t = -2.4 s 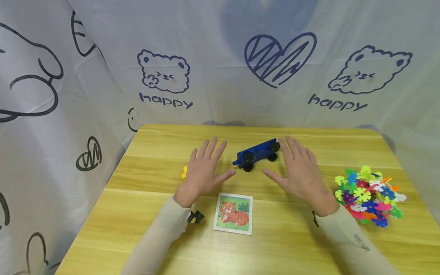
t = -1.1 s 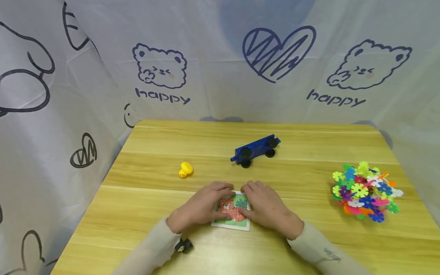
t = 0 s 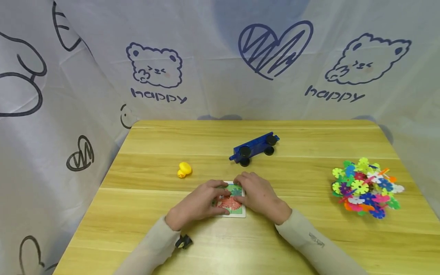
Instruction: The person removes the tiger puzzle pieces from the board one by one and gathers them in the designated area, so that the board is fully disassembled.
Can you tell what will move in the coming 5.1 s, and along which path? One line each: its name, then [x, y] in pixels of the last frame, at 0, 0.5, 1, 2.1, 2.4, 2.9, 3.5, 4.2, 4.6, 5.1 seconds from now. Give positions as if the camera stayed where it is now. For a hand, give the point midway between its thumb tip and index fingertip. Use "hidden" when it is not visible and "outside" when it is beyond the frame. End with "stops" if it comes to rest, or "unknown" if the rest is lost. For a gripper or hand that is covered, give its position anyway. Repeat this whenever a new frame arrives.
green corner puzzle piece with teal leaves: [237, 190] [237, 190] [237, 190] [237, 188] [238, 188] [236, 188] [244, 183] [252, 187] stops
right hand: [232, 189] [232, 187] [232, 188] [234, 185] [234, 186] [234, 188] [241, 177] [249, 180] [252, 183] [253, 182]

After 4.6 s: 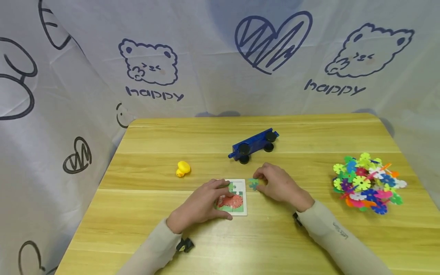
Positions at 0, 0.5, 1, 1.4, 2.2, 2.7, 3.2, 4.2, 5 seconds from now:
orange and teal edge puzzle piece: [238, 199] [238, 199] [238, 199] [238, 199] [238, 197] [240, 190] [259, 182] [267, 183] [268, 181]
right hand: [252, 181] [252, 180] [241, 191] [238, 196] [237, 195] [241, 187] [260, 179] [267, 177] [267, 179]

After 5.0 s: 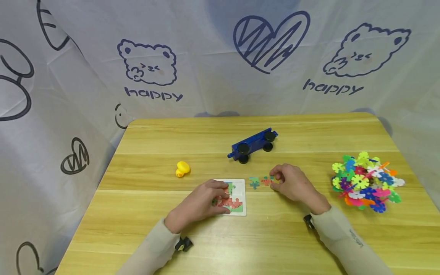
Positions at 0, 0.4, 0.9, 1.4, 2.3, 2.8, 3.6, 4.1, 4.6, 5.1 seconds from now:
green and orange corner puzzle piece: [238, 207] [238, 207] [238, 207] [238, 205] [238, 205] [261, 186] [280, 177] [283, 178] stops
right hand: [266, 179] [261, 175] [240, 191] [235, 202] [236, 196] [257, 179] [275, 169] [278, 171] [277, 173] [274, 174]

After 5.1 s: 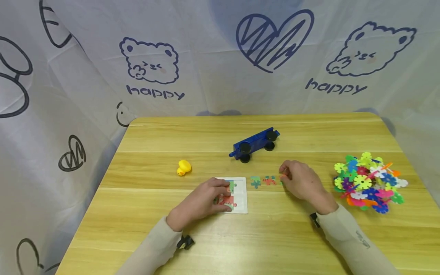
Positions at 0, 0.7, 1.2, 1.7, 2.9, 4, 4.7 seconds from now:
green edge puzzle piece with orange tip: [231, 185] [231, 185] [231, 185] [231, 185] [229, 185] [241, 184] [259, 192]
right hand: [276, 174] [252, 184] [236, 186] [231, 186] [230, 185] [242, 182] [258, 188]

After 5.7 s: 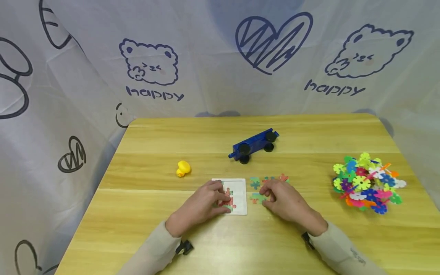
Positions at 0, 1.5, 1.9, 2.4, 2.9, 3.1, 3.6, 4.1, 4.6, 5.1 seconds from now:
orange center puzzle piece: [230, 196] [230, 196] [230, 196] [228, 197] [227, 196] [227, 195] [226, 193] [243, 186] [260, 182] [270, 195]
left hand: [229, 202] [226, 204] [226, 204] [224, 204] stops
right hand: [258, 196] [232, 189] [228, 192] [227, 193] [227, 193] [227, 192] [226, 187] [243, 180] [260, 178] [268, 187]

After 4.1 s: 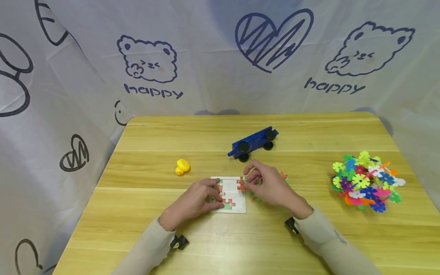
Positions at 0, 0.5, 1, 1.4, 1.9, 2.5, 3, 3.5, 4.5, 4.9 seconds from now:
orange center puzzle piece: [243, 184] [260, 180] [269, 193] [273, 196] stops
right hand: [242, 179] [259, 177] [267, 186] [270, 189] [269, 194] [270, 191] [255, 187] [232, 198] [228, 202] [229, 198]

